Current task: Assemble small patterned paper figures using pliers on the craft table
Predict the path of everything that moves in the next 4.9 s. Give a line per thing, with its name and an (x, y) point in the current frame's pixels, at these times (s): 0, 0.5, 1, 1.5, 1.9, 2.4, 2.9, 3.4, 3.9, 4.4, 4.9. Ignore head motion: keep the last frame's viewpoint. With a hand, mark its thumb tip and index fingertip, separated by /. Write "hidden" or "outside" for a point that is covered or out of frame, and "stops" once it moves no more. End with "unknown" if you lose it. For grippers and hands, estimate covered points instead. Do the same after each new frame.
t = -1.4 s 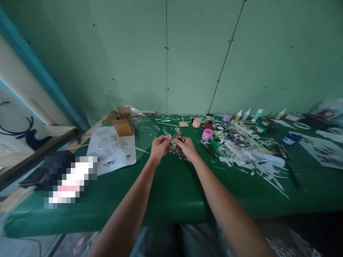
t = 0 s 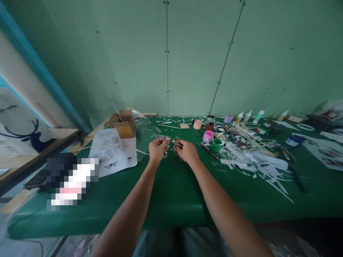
left hand: (169, 139)/(167, 142) (169, 139)/(168, 142) (170, 139)/(169, 143) (168, 140)/(168, 146) (168, 140)/(167, 147) (168, 140)/(168, 146) (169, 140)/(168, 145) (176, 142)/(177, 141) (180, 145)/(179, 140) (178, 144)/(177, 142) (175, 141)/(175, 143)
right hand: (177, 146)/(176, 147) (176, 146)/(175, 149) (175, 147)/(177, 152) (175, 147)/(178, 152) (174, 148)/(178, 153) (175, 147)/(178, 153) (176, 147)/(179, 151) (173, 144)/(175, 150) (171, 145)/(174, 151) (173, 146)/(174, 150) (173, 146)/(172, 143)

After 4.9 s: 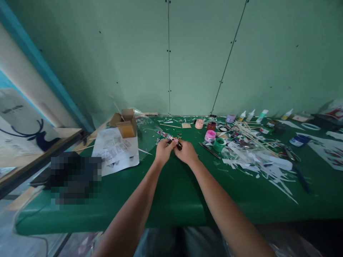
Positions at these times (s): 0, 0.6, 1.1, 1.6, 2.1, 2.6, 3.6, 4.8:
metal pliers: (178, 144) (178, 145) (178, 143) (178, 143) (192, 132) (186, 135) (166, 148) (172, 152)
pink and blue patterned paper figure: (167, 137) (169, 139) (169, 139) (168, 139) (167, 143) (167, 144) (157, 140) (163, 143)
left hand: (177, 140)/(177, 142) (180, 142)/(178, 140) (171, 137)/(170, 141) (169, 138)/(168, 143) (175, 143)/(171, 147) (170, 144)/(168, 144) (162, 133)/(162, 141) (175, 149)/(172, 145)
right hand: (175, 145)/(174, 142) (175, 145)/(176, 149) (176, 146)/(179, 149) (176, 146)/(179, 148) (189, 137)/(188, 134) (183, 138)/(183, 136) (165, 152)/(166, 145) (172, 161)/(173, 155)

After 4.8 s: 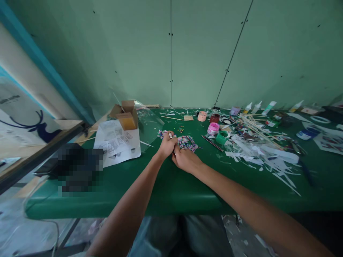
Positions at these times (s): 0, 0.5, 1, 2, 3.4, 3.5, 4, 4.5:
metal pliers: (173, 144) (176, 146) (177, 148) (180, 152) (182, 145) (181, 143) (174, 155) (175, 153)
left hand: (177, 141)/(173, 137) (179, 142)/(176, 138) (176, 127)/(175, 135) (183, 131)/(178, 137) (142, 114)/(149, 115) (156, 125)/(160, 122) (172, 138)/(170, 142) (179, 148)/(176, 147)
right hand: (173, 153)/(174, 147) (176, 155)/(177, 149) (184, 146)/(182, 151) (174, 147)/(174, 156) (184, 139)/(179, 147) (186, 138)/(180, 147) (173, 158)/(175, 153) (178, 156)/(179, 152)

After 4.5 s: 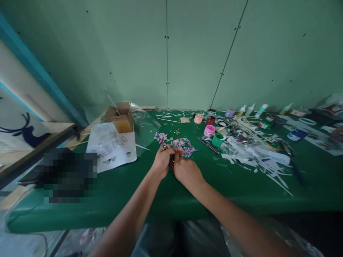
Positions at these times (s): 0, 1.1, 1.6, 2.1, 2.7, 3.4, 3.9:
metal pliers: (171, 157) (174, 154) (173, 153) (189, 127) (193, 135) (195, 137) (195, 138)
pink and blue patterned paper figure: (161, 138) (161, 138) (161, 138) (161, 138) (167, 140) stops
left hand: (176, 152)/(172, 151) (179, 151)/(174, 148) (179, 148)/(172, 148) (155, 130)/(154, 132) (165, 145)/(160, 140) (162, 139)/(160, 137) (148, 132)/(146, 131)
right hand: (175, 160)/(176, 155) (176, 157)/(179, 154) (175, 157)/(177, 156) (187, 129)/(185, 130) (194, 139)/(197, 137) (197, 140)/(200, 137) (196, 141)/(199, 138)

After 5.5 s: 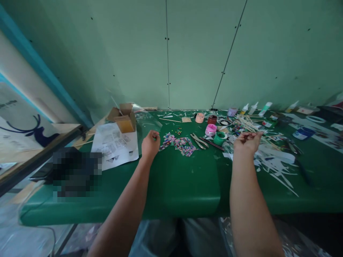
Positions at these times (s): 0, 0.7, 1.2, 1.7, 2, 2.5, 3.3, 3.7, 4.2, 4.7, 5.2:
pink and blue patterned paper figure: (168, 139) (169, 140) (175, 133) (179, 136) (179, 135) (156, 127) (151, 128) (150, 127) (151, 127) (150, 127) (155, 128)
small patterned paper strip: hidden hidden hidden hidden hidden hidden hidden hidden hidden (169, 136) (176, 131)
left hand: (158, 136)/(159, 134) (167, 143)/(163, 139) (171, 140)/(171, 136) (179, 149)/(182, 142) (179, 150)/(182, 142) (160, 129)/(160, 131) (155, 129)/(154, 129) (155, 129)/(154, 129) (155, 129)/(154, 129) (155, 129)/(154, 131) (162, 135)/(158, 131)
right hand: (262, 133)/(256, 135) (242, 120)/(230, 117) (175, 135)/(178, 133) (185, 130)/(187, 138) (184, 130)/(187, 138) (194, 131)/(191, 131) (191, 145)/(192, 144) (192, 137)/(190, 138) (177, 139)/(171, 133) (173, 141)/(167, 139) (181, 125)/(181, 123)

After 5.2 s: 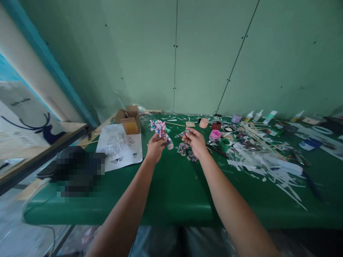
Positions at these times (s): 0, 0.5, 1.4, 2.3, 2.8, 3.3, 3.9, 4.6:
pink and blue patterned paper figure: (161, 131) (163, 131) (163, 132) (162, 132) (155, 132) (155, 132) (154, 131) (159, 132)
small patterned paper strip: (181, 135) (176, 136) (175, 138) (175, 138) (171, 135) (172, 135) (170, 134) (172, 137)
left hand: (168, 138)/(164, 134) (170, 137)/(168, 137) (170, 137)/(166, 138) (170, 138)/(167, 137) (164, 136)/(160, 137) (163, 136)/(161, 135) (162, 135)/(159, 135) (166, 137)/(163, 137)
right hand: (186, 130)/(187, 127) (181, 135)/(184, 136) (178, 137)/(180, 140) (179, 137)/(180, 140) (192, 132)/(189, 132) unknown

